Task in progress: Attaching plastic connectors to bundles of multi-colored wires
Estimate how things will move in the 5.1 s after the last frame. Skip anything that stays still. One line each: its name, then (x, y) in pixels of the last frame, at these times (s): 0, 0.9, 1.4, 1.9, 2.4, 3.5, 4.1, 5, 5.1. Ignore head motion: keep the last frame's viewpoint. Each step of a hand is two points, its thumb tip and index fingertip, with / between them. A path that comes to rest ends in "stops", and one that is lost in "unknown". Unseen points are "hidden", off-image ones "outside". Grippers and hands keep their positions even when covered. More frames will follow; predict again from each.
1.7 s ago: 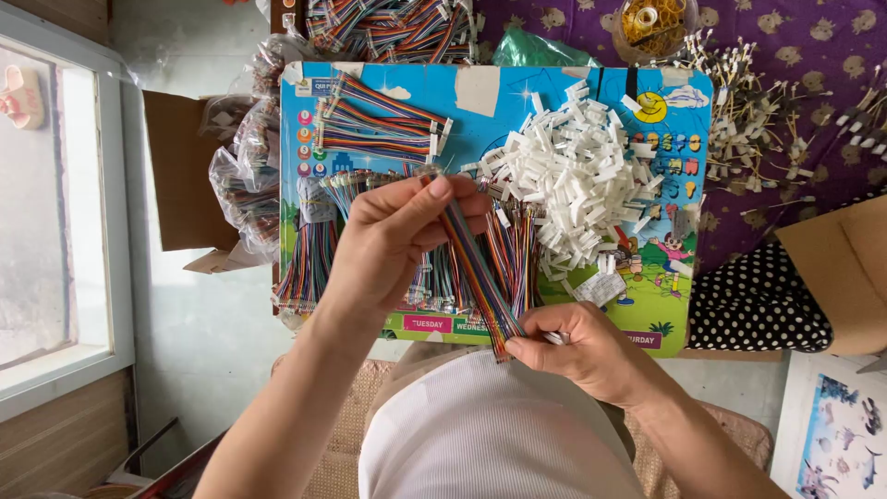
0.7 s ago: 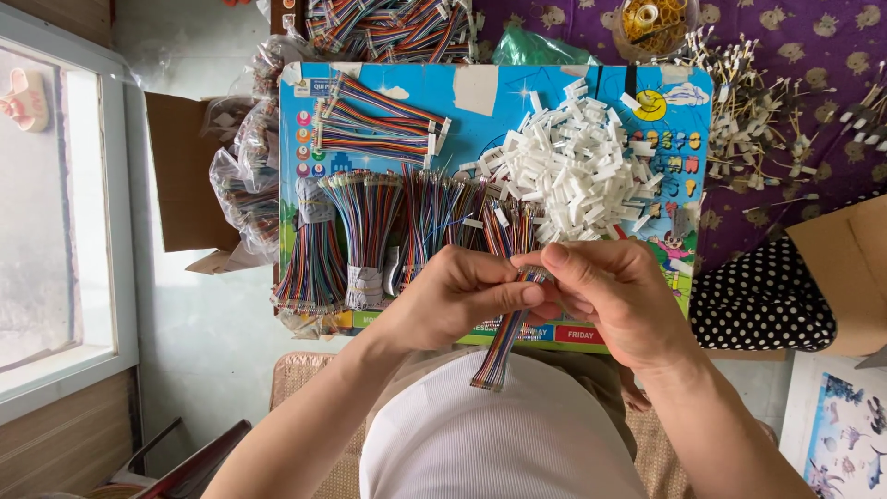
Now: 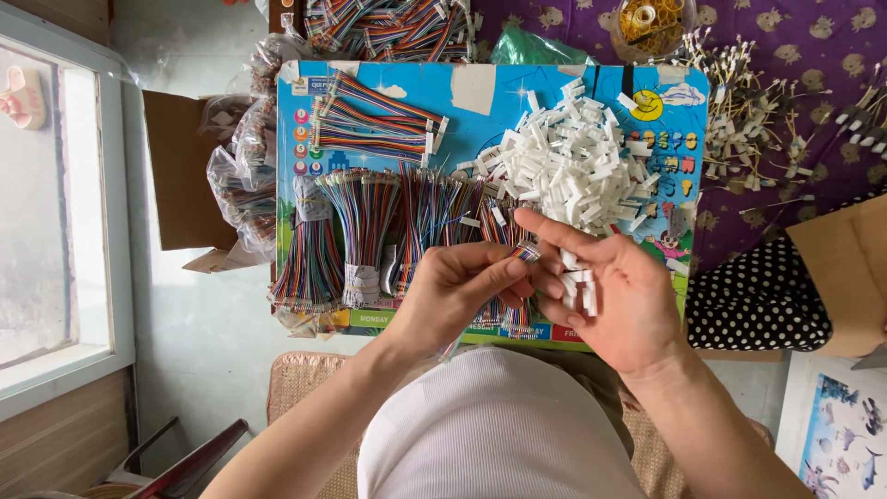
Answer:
multi-colored wire ribbon: (481, 308) (446, 328) (441, 322) (437, 322) (431, 327) hidden hidden (455, 315) (457, 316)
white plastic connector: hidden (535, 283) (532, 289) (524, 299) (517, 300) (514, 294) stops
handful of white plastic connectors: (578, 287) (596, 295) (592, 294) (583, 289) (576, 288) (560, 293) (548, 293) stops
left hand: (525, 266)/(532, 285) (520, 319)/(524, 325) (510, 310)/(513, 314) (502, 320)/(503, 323) (500, 320)/(501, 322) (504, 301)/(498, 327) (499, 298)/(478, 328) (492, 292)/(493, 319) (500, 296)/(492, 327)
right hand: (579, 251)/(521, 211) (551, 294)/(532, 278) (548, 296)/(530, 278) (538, 308)/(525, 291) (532, 305)/(516, 290) (520, 299)/(513, 286) (512, 302)/(506, 290) stops

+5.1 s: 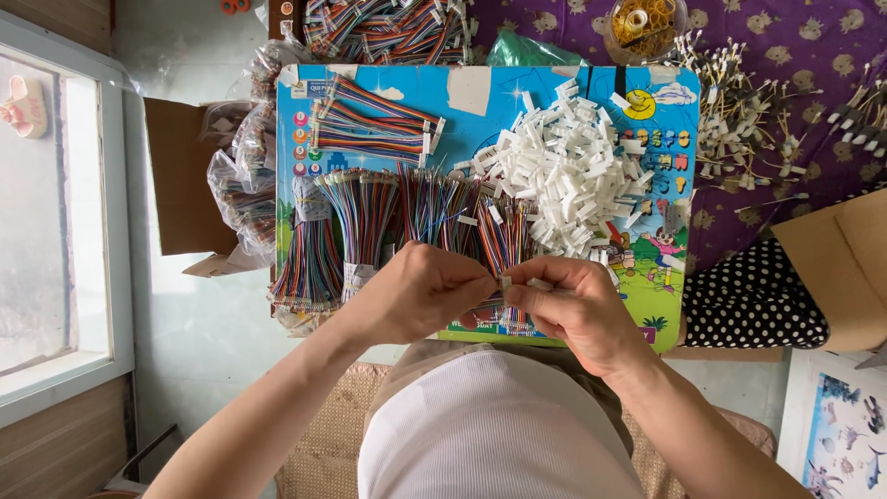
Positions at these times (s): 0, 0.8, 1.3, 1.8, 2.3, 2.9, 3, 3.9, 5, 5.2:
multi-colored wire ribbon: (450, 308) (452, 288) (453, 276) (400, 209) (374, 113) stops
multi-colored wire ribbon: hidden hidden hidden hidden hidden (512, 264) (512, 264) (500, 259) (482, 235) (485, 238)
white plastic connector: (504, 287) (499, 285) (499, 270) (476, 231) (431, 129) stops
left hand: (493, 288)/(486, 319) (488, 286)/(472, 320) (486, 279)/(474, 298) (454, 220)/(448, 242) (415, 131)/(430, 114) (499, 297)/(497, 308) (500, 290)/(494, 309) (503, 277)/(498, 292) (489, 219)/(511, 213) (479, 205)/(500, 207)
right hand: (507, 295)/(499, 284) (496, 287)/(489, 277) (502, 278)/(496, 264) (504, 257)/(500, 254) (503, 331)/(537, 346) (523, 306)/(538, 341) (524, 307)/(535, 336) (512, 310)/(523, 354) (510, 317)/(545, 350) (512, 322)/(552, 352)

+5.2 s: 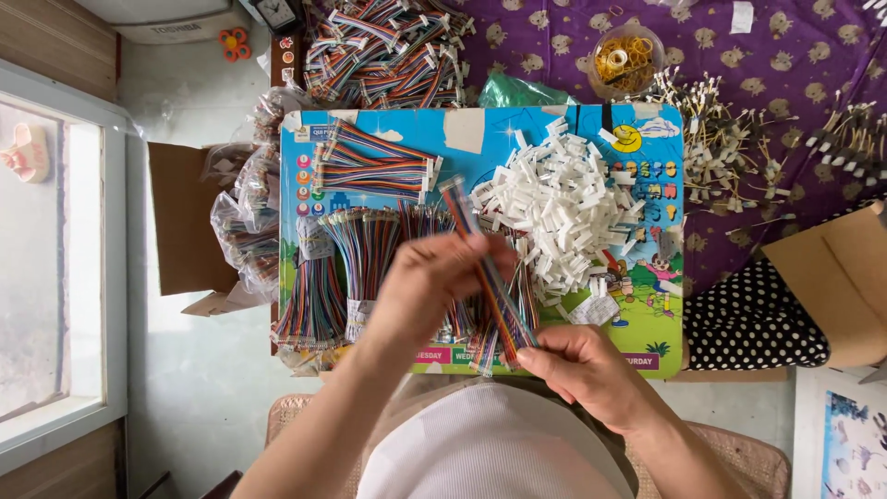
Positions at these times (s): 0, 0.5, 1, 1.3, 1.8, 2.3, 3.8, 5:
multi-colored wire ribbon: (489, 274) (509, 341) (515, 345) (517, 356) (515, 357) (511, 356) (507, 359) (499, 347)
left hand: (483, 243)/(502, 244) (550, 307)/(542, 327) (559, 305)/(547, 337) (557, 320)/(537, 343) (550, 325)/(557, 337) (554, 322)/(546, 340) (548, 318)/(523, 351) (556, 290)/(532, 332)
right hand: (519, 355)/(560, 385) (544, 285)/(531, 279) (548, 295)/(534, 282) (550, 272)/(531, 277) (551, 271)/(535, 281) (541, 264)/(527, 301) (526, 268)/(520, 290) (540, 252)/(526, 281)

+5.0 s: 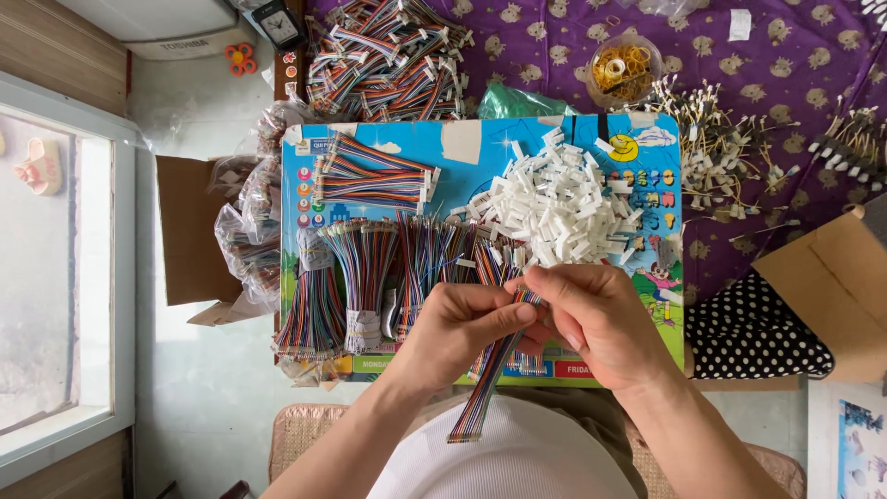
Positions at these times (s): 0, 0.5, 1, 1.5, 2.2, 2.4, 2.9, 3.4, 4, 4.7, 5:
multi-colored wire ribbon: (492, 363) (493, 368) (481, 354) (469, 364) (463, 362) (464, 373) (458, 379) (458, 376) (455, 378) (458, 386) (463, 384)
handful of white plastic connectors: hidden hidden (578, 320) (569, 333) (546, 330) (557, 339) (556, 348) (565, 315) (566, 314) hidden hidden
left hand: (549, 305)/(525, 348) (547, 304)/(532, 343) (529, 299)/(540, 311) (514, 312)/(527, 322) (499, 325)/(509, 332) (507, 343)/(516, 351) (508, 351)/(513, 355) (506, 343)/(515, 342) (512, 338)/(520, 337) (509, 344)/(521, 353) (515, 335)/(527, 338)
right hand: (534, 266)/(521, 295) (540, 259)/(538, 328) (561, 247)/(534, 316) (532, 289)/(503, 288) (528, 304)/(499, 282) (522, 309)/(498, 296) (538, 322)/(516, 320) (522, 319)/(511, 314) (511, 311)/(505, 308) (512, 312)/(502, 319) (520, 304)/(508, 309)

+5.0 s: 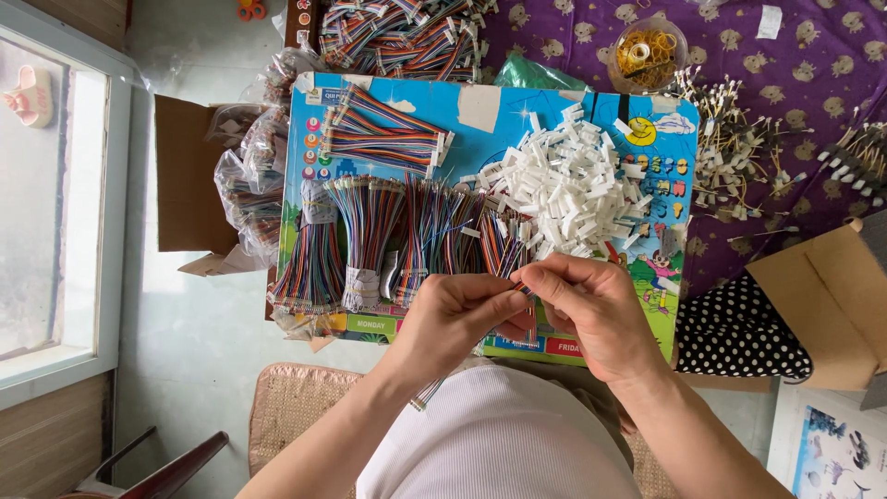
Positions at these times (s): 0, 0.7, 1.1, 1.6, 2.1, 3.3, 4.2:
multi-colored wire ribbon: (467, 347) (469, 332) (460, 340) (443, 337) stops
white plastic connector: hidden (545, 283) (528, 302) (528, 307) (525, 311) stops
handful of white plastic connectors: hidden (575, 317) (567, 296) (585, 322) (582, 320) (581, 305) (575, 307)
left hand: (526, 302)/(537, 306) (516, 291)/(525, 300) (523, 337)/(528, 343) (508, 332)/(512, 334) stops
right hand: (531, 274)/(518, 278) (552, 291)/(522, 261) (530, 309)/(512, 275) (540, 312)/(521, 304) (541, 315)/(520, 303) (534, 314)/(517, 300) (535, 319)/(522, 311)

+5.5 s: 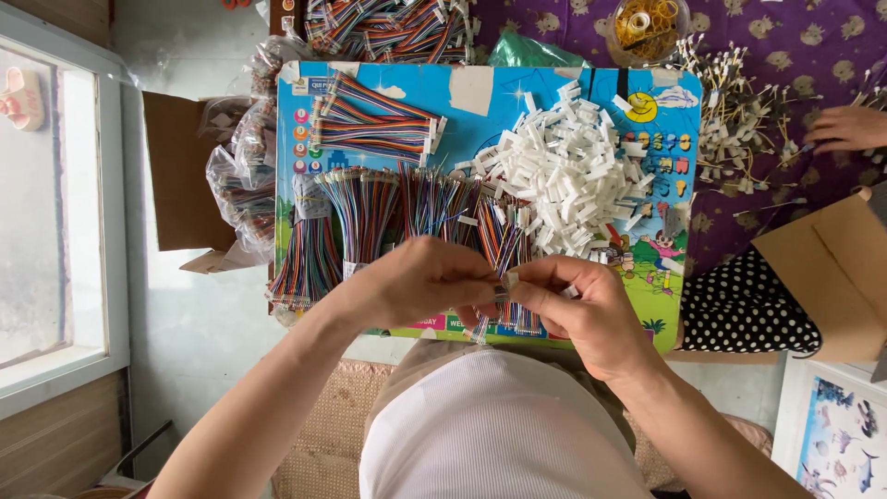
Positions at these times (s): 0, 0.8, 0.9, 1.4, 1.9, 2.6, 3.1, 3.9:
multi-colored wire ribbon: (441, 309) (452, 308) (452, 307) (448, 316) (454, 303) (447, 318) (449, 320) (459, 294)
white plastic connector: (510, 283) (516, 286) (516, 286) (516, 294) (519, 290) (510, 294) (503, 301) (513, 283)
left hand: (495, 289)/(496, 312) (493, 284)/(491, 303) (497, 287)/(494, 302) (482, 282)/(482, 302) (501, 283)/(487, 290) (486, 287)/(483, 295) (491, 302)/(487, 298) (497, 278)/(490, 285)
right hand: (515, 292)/(511, 283) (519, 294)/(513, 286) (517, 295)/(513, 288) (522, 297)/(511, 291) (525, 295)/(513, 287) (516, 301)/(507, 293) (509, 306)/(496, 300) (518, 290)/(506, 282)

